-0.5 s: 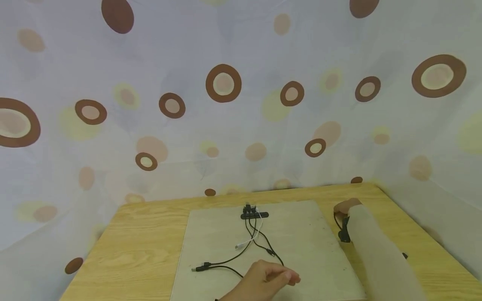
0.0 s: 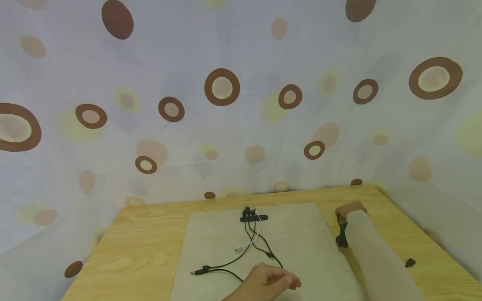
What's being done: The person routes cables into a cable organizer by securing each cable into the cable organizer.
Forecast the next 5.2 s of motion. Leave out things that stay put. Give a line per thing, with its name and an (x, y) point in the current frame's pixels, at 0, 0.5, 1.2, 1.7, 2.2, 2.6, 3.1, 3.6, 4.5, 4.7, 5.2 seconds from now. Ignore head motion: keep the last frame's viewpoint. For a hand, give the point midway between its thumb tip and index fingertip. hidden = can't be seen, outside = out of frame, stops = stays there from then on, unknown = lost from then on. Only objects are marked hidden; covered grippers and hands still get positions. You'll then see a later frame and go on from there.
black USB cable: (342, 228) (342, 226) (353, 222) (358, 222) (354, 219) (345, 211) (344, 206) (321, 226) (318, 250) (317, 250) (304, 257)
left hand: (298, 277) (299, 279) (297, 273) (296, 272) (297, 273) (295, 272) (292, 271) (286, 261) (287, 280) (284, 278) (274, 281)

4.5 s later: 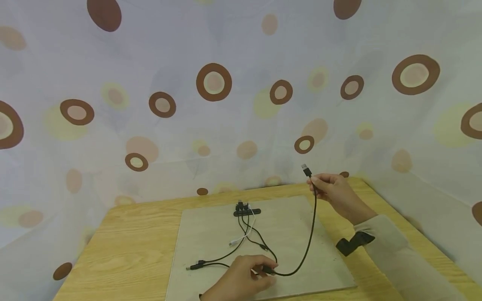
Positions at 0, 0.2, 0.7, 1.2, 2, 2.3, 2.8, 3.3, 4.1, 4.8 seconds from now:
black USB cable: (310, 239) (309, 240) (297, 247) (265, 250) (241, 246) (241, 246) (242, 247) stops
left hand: (282, 269) (279, 268) (269, 271) (237, 257) (219, 255) stops
right hand: (312, 179) (312, 181) (300, 191) (276, 201) (263, 206) (261, 207) (265, 207) stops

